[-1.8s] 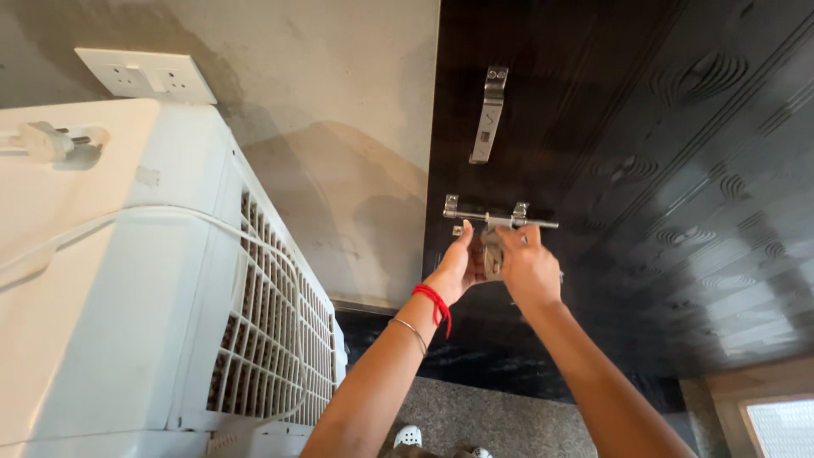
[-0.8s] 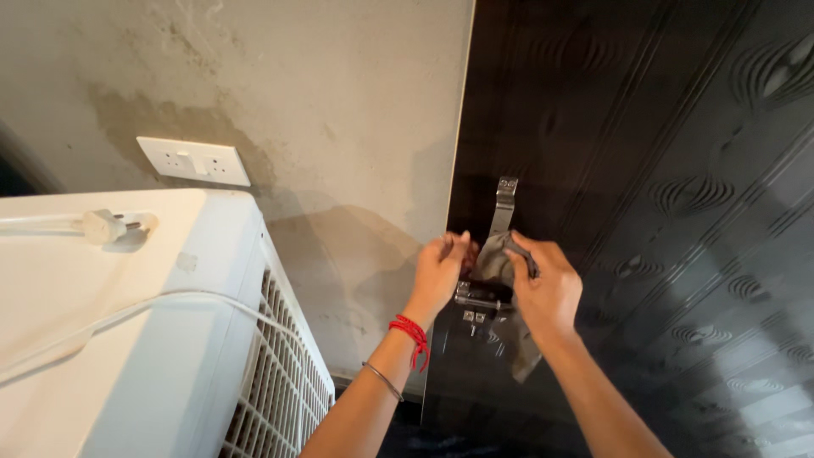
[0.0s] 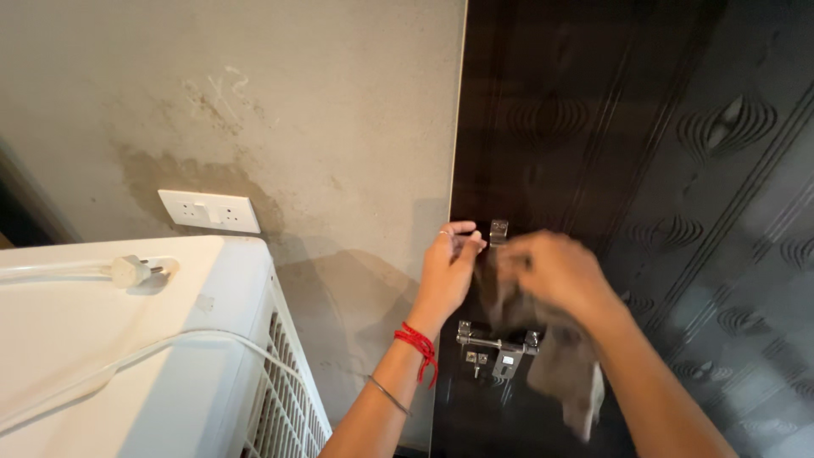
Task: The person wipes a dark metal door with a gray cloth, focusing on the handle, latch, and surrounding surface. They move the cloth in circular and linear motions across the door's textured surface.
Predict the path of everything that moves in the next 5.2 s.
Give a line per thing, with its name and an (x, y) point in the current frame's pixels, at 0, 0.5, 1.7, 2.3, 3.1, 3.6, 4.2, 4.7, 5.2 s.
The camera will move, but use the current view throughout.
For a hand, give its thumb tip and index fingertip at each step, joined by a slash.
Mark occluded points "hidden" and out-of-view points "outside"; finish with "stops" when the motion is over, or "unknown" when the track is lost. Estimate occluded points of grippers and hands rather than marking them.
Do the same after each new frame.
gray cloth: (541, 324) (502, 306) (496, 325) (485, 342) (518, 318) (490, 322) (468, 366) (448, 342) (543, 344)
left hand: (476, 235)/(474, 228) (467, 234)/(476, 256) (498, 260)/(490, 263) (496, 260)/(491, 262) (489, 264)/(501, 256) (452, 243)/(475, 256) (424, 271)/(420, 267) (428, 284)/(425, 276) (454, 302)/(445, 292)
right hand: (505, 275)/(501, 264) (503, 247)/(494, 231) (492, 301)/(504, 293) (491, 299)/(492, 294) (534, 275)/(532, 265) (493, 311)/(488, 300) (455, 324)/(439, 308) (444, 311)/(435, 301) (555, 336)/(544, 319)

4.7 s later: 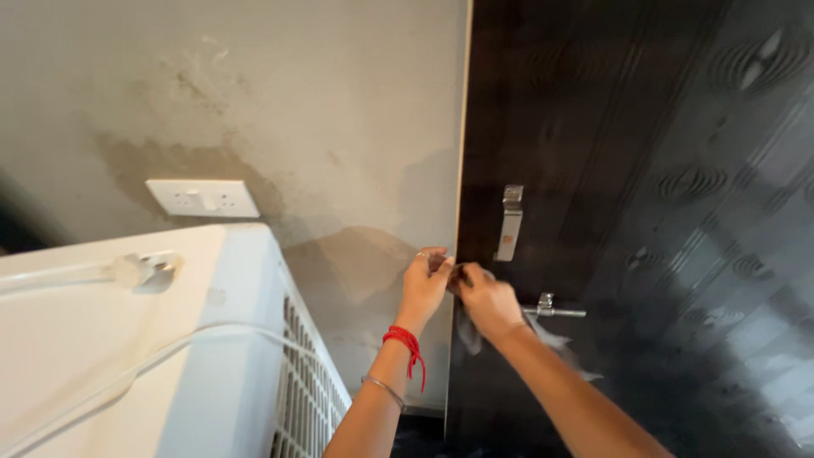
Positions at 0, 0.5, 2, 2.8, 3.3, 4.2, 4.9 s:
gray cloth: (473, 318) (572, 313) (700, 344) (680, 329) (670, 345) (690, 307) (705, 286)
left hand: (449, 260)/(444, 251) (479, 277)/(468, 268) (524, 308)/(525, 298) (536, 312)/(536, 302) (534, 324)/(533, 311) (530, 328)/(529, 312) (527, 330)/(525, 317)
right hand: (467, 287)/(457, 277) (584, 305)/(572, 288) (712, 325)/(716, 312) (687, 304)/(682, 289) (693, 316)/(686, 302) (724, 286)/(724, 270) (748, 262)/(761, 243)

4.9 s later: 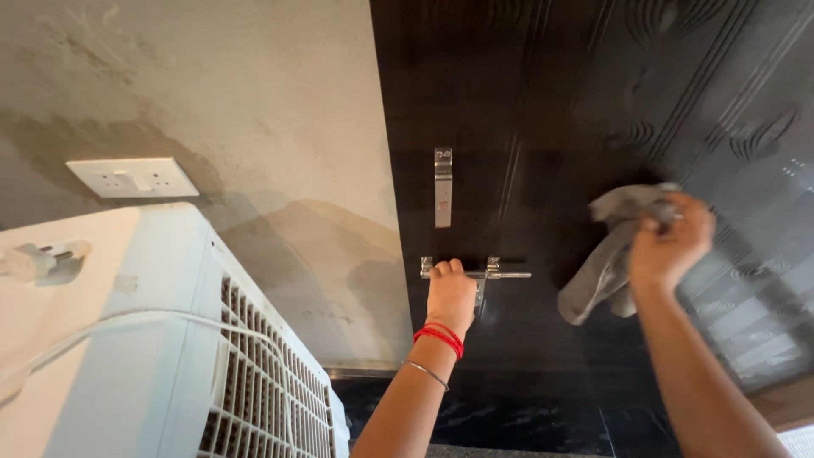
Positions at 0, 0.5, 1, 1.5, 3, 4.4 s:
gray cloth: (613, 248) (555, 279) (586, 261) (610, 286) (520, 278) (495, 267)
left hand: (458, 302)/(457, 289) (459, 300)/(458, 284) (464, 295)/(463, 267) (503, 302)/(463, 269) (476, 296)/(475, 295) (471, 293)/(471, 292)
right hand: (651, 222)/(660, 202) (596, 244)/(584, 226) (588, 257)/(577, 242) (621, 258)/(627, 244) (499, 304)/(485, 284) (480, 299)/(467, 281)

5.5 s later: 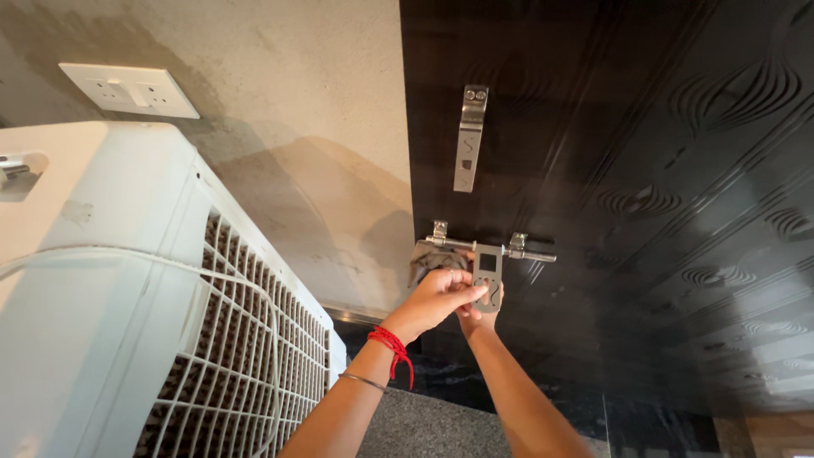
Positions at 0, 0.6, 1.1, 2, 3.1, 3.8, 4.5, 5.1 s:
gray cloth: (436, 262) (446, 255) (513, 282) (418, 262) (406, 274) (424, 280) (548, 280) (550, 276)
right hand: (488, 271)/(474, 262) (481, 274)/(475, 272) (508, 288)/(507, 291) (420, 287)/(426, 275) (417, 287)/(420, 263) (498, 296)/(496, 285) (533, 279)/(533, 272) (536, 287)/(568, 272)

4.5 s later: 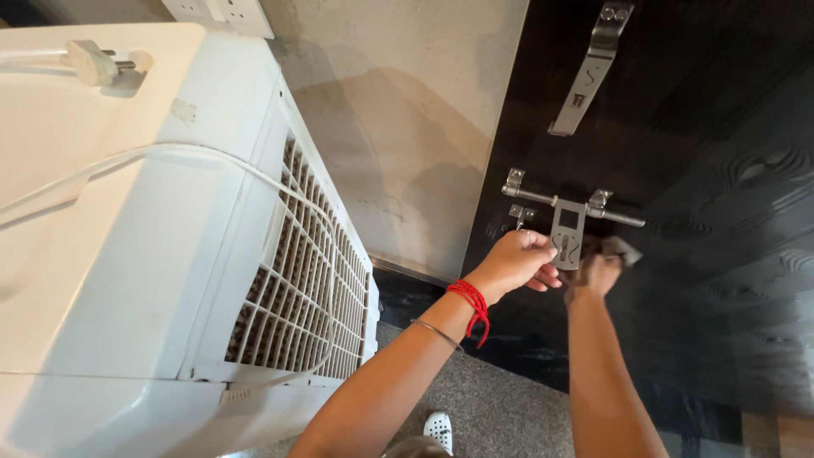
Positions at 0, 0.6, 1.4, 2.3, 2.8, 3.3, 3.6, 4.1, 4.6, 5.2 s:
gray cloth: (610, 252) (617, 247) (621, 265) (621, 252) (626, 258) (616, 271) (723, 290) (741, 279) outside (767, 290)
steel sliding door latch with hasp: (568, 225) (569, 229) (571, 230) (582, 224) (565, 226) (613, 223) stops
left hand: (552, 248)/(555, 255) (548, 256)/(552, 262) (551, 254)/(556, 260) (554, 252)/(552, 257) (538, 262)/(534, 246) (527, 240)/(517, 225) (576, 238)/(581, 216) (635, 266)/(666, 217) (644, 270)/(668, 221) (654, 254)/(663, 224)
right hand: (595, 249)/(593, 242) (600, 257)/(637, 244) (630, 252)/(663, 266) (650, 243)/(674, 259) (668, 246)/(701, 258) (639, 255)/(667, 266) (785, 277)/(801, 297) (791, 265)/(807, 239) outside outside

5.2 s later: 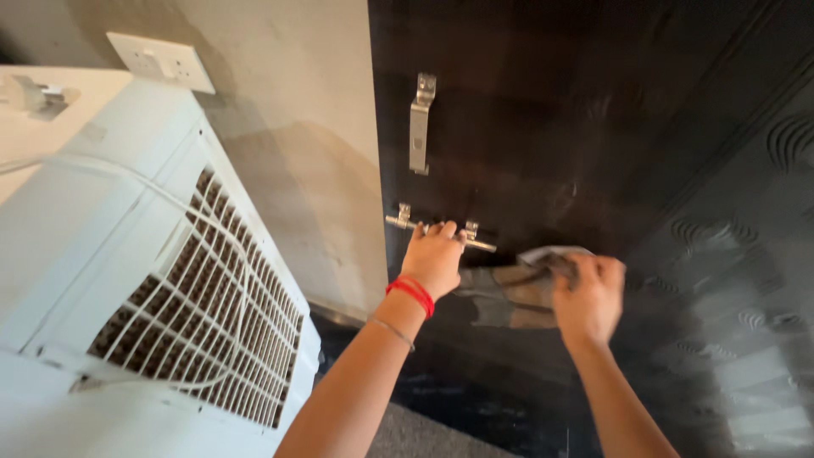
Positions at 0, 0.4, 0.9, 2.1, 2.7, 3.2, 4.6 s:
gray cloth: (528, 288) (530, 284) (566, 282) hidden (516, 308) (574, 301) (540, 314)
left hand: (453, 257)/(461, 235) (449, 261)/(454, 234) (460, 256)/(460, 233) (509, 253)/(468, 215) (493, 252)/(463, 228) (481, 243)/(460, 227) (479, 245)/(468, 239)
right hand: (561, 276)/(570, 260) (551, 282)/(559, 263) (602, 285)/(624, 259) unknown

